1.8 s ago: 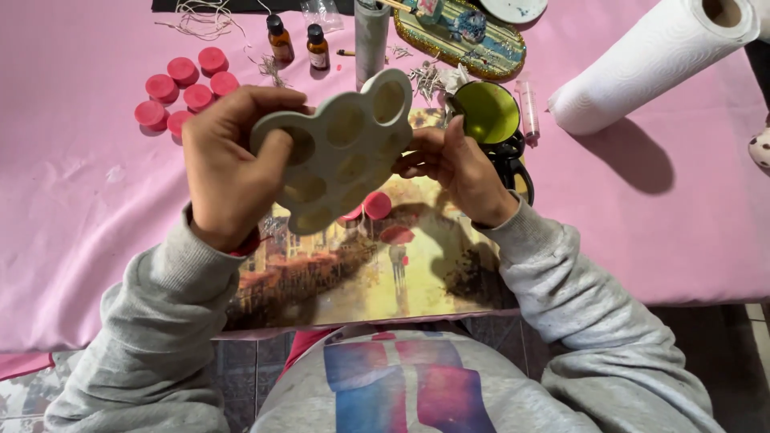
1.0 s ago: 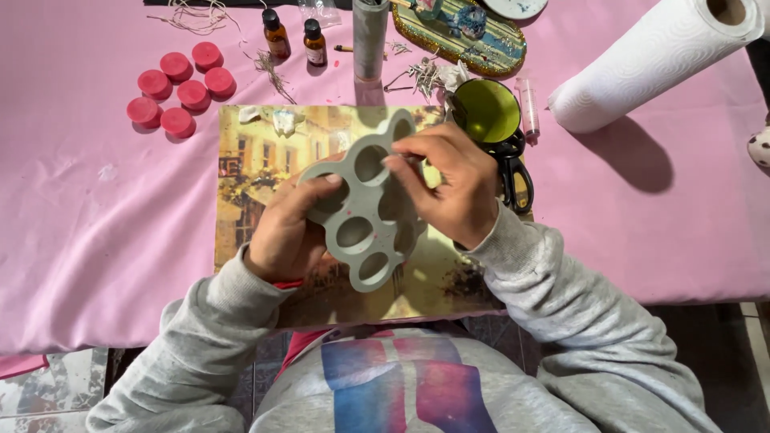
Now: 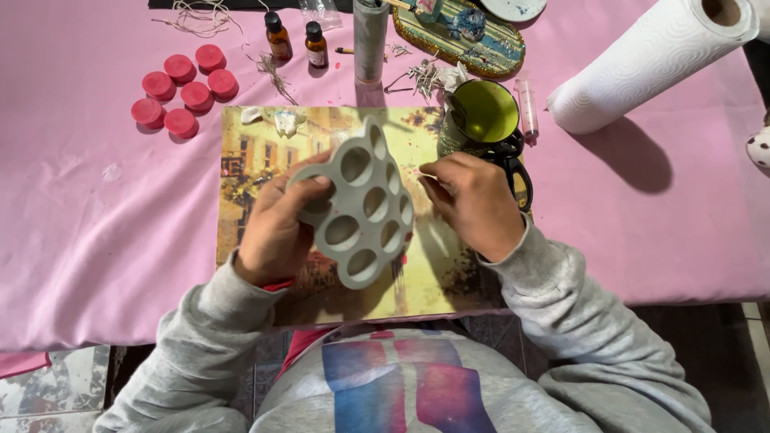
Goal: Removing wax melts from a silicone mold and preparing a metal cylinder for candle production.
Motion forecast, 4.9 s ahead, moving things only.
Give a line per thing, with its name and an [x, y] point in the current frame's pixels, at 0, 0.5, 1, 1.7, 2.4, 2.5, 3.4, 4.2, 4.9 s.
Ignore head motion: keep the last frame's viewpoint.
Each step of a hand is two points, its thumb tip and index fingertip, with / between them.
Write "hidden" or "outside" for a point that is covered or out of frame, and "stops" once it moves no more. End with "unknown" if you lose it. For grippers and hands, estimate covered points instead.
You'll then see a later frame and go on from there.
gray silicone mold with nine round cavities: [361, 204] [390, 163] [375, 164] [365, 175] [372, 177] [382, 172] [372, 161] [395, 140] [374, 135]
left hand: [318, 179]/[332, 154] [376, 207]/[398, 173] [313, 215]/[327, 165] [340, 147]/[339, 144] [347, 132]/[350, 135] [354, 152]/[359, 152] [354, 167]/[346, 134] [251, 111]/[310, 125] [277, 120]/[324, 129]
right hand: [427, 178]/[422, 173] [465, 111]/[399, 123] [429, 165]/[424, 145] [373, 171]/[374, 153] [383, 164]/[371, 164] [394, 128]/[379, 134] [390, 151]/[386, 127] [406, 135]/[416, 102] [402, 137]/[406, 103]

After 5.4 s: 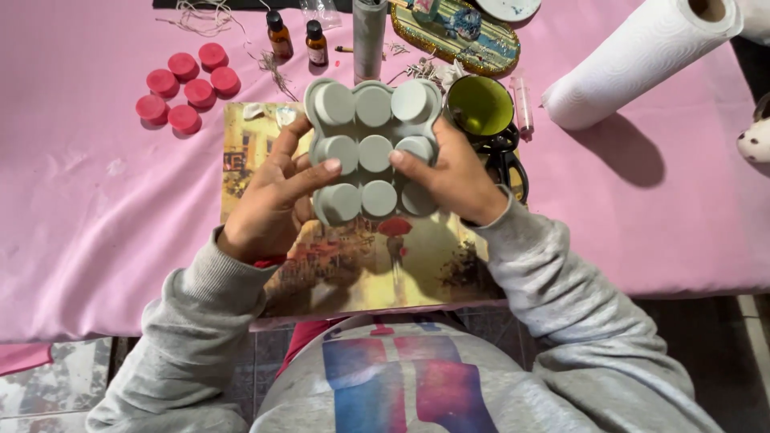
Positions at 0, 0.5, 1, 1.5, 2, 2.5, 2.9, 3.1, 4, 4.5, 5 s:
gray silicone mold with nine round cavities: [374, 153] [371, 161] [375, 178] [371, 173] [374, 180] [379, 185] [376, 187] [378, 192] [370, 203] [372, 207] [376, 209]
left hand: [336, 165]/[321, 116] [348, 165]/[331, 114] [328, 167]/[288, 105] [331, 176]/[336, 159] [333, 175]/[349, 158] [332, 166]/[351, 157] [330, 181]/[351, 165] [333, 186]/[355, 170] [317, 205]/[340, 168] [325, 209]/[346, 175] [331, 211]/[350, 177]
right hand: [388, 160]/[394, 126] [387, 165]/[389, 134] [410, 220]/[399, 213] [424, 203]/[383, 177] [373, 183]/[360, 161] [428, 124]/[423, 126] [497, 116]/[475, 103] [474, 107]/[473, 94] [473, 104]/[478, 99] [413, 164]/[404, 157] [427, 135]/[434, 141]

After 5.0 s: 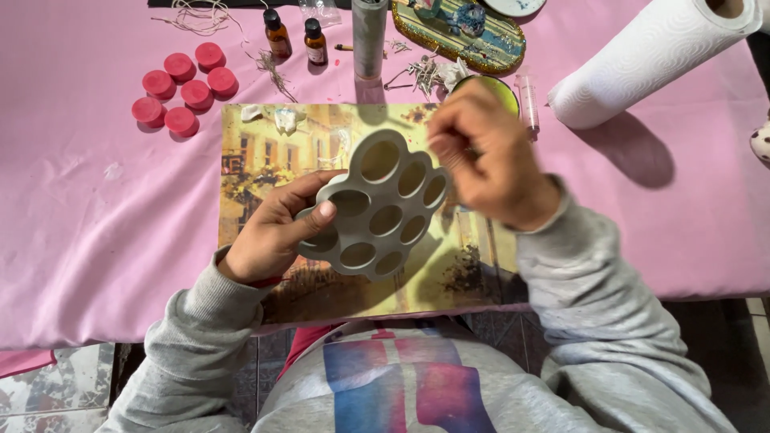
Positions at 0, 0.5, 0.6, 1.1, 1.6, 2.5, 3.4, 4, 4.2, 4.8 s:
gray silicone mold with nine round cavities: [377, 209] [377, 216] [376, 214] [377, 213] [379, 211] [378, 215] [378, 219] [353, 200] [351, 198] [354, 174]
left hand: [332, 212]/[350, 178] [343, 219]/[363, 186] [342, 215]/[360, 182] [340, 205]/[356, 176] [335, 208]/[351, 178] [347, 207]/[361, 180] [342, 205]/[355, 184] [306, 191]/[323, 167] [301, 189]/[317, 164] [298, 163]/[312, 141]
right hand: [427, 136]/[434, 141] [396, 193]/[398, 176] [392, 189]/[392, 177] [391, 180]/[395, 175] [480, 103]/[495, 113] [378, 192]/[390, 178] [428, 157]/[441, 153] [478, 100]/[488, 103] [500, 107]/[478, 90] [388, 198]/[377, 193]

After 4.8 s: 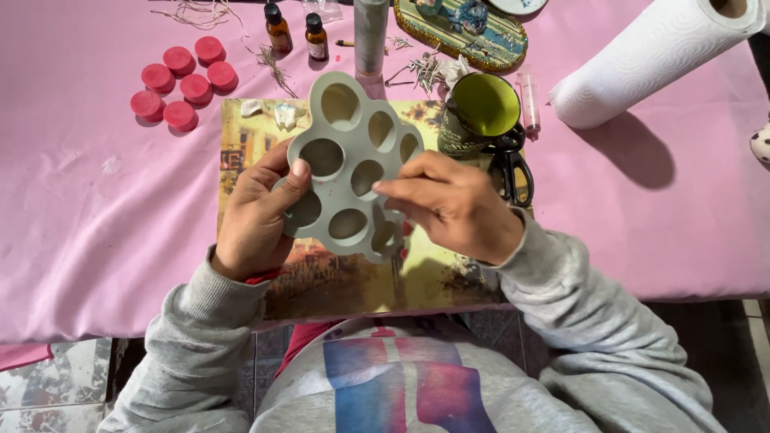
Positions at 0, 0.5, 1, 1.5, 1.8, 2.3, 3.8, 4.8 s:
gray silicone mold with nine round cavities: [356, 172] [360, 177] [360, 165] [382, 165] [379, 169] [384, 169] [386, 173] [386, 198]
left hand: [300, 160]/[314, 139] [297, 159]/[317, 143] [307, 162]/[326, 138] [333, 163]/[350, 136] [336, 174]/[350, 142] [343, 175]/[354, 138] [351, 169]/[364, 139] [337, 169]/[356, 152]
right hand: [391, 196]/[380, 191] [417, 172]/[404, 159] [483, 110]/[469, 100] [369, 183]/[365, 175] [369, 169]/[366, 169] [360, 181]/[365, 178] [367, 186]/[374, 184] [409, 200]/[397, 197]

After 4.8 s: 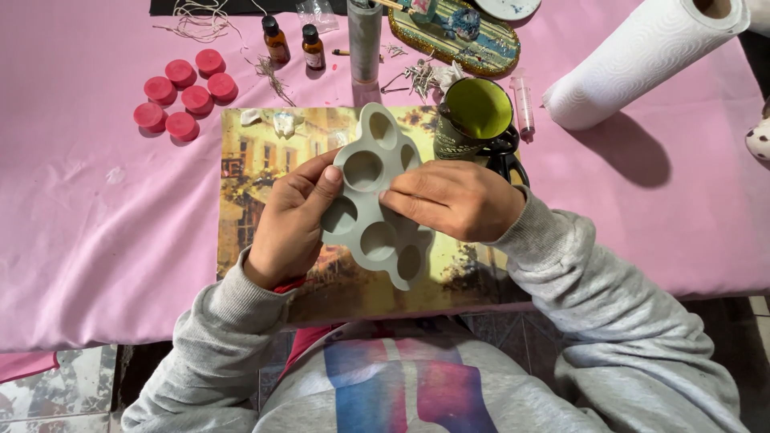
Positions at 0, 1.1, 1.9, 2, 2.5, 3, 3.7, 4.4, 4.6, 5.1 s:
gray silicone mold with nine round cavities: [379, 198] [342, 200] [144, 187] [133, 200] [155, 204] [136, 178] stops
left hand: [331, 171]/[349, 155] [268, 171]/[288, 152] [78, 200]/[87, 193] [70, 212]/[80, 201] [84, 217]/[77, 206] [315, 79]/[319, 89] [321, 64]/[320, 62] [489, 84]/[485, 91] [492, 74]/[483, 85] [483, 33]/[476, 38]
right hand: [399, 199]/[388, 197] [479, 104]/[470, 92] [405, 214]/[404, 200] [406, 216]/[404, 199] [358, 226]/[354, 190] [399, 200]/[390, 190] [408, 206]/[402, 192] [401, 193]/[398, 191] [399, 200]/[395, 191] [400, 203]/[396, 192]

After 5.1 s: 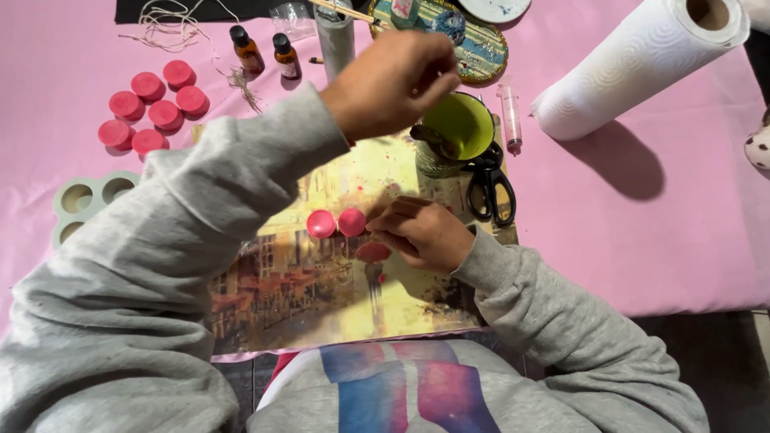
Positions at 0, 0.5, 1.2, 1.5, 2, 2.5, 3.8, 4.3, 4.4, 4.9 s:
left hand: [450, 77]/[443, 82] [323, 100]/[324, 107] [291, 116]/[291, 114] [298, 87]/[292, 82] [470, 106]/[469, 116] [329, 89]/[321, 96] [455, 77]/[448, 92] [470, 134]/[475, 133] [472, 134]/[479, 126] [477, 127]/[486, 118]
right hand: [378, 236]/[373, 226] [383, 242]/[376, 229] [380, 241]/[376, 230] [380, 244]/[373, 230] [379, 240]/[373, 229] [382, 242]/[373, 229] [389, 258]/[383, 247] [385, 246]/[379, 242] [383, 246]/[379, 241] [395, 227]/[375, 225]

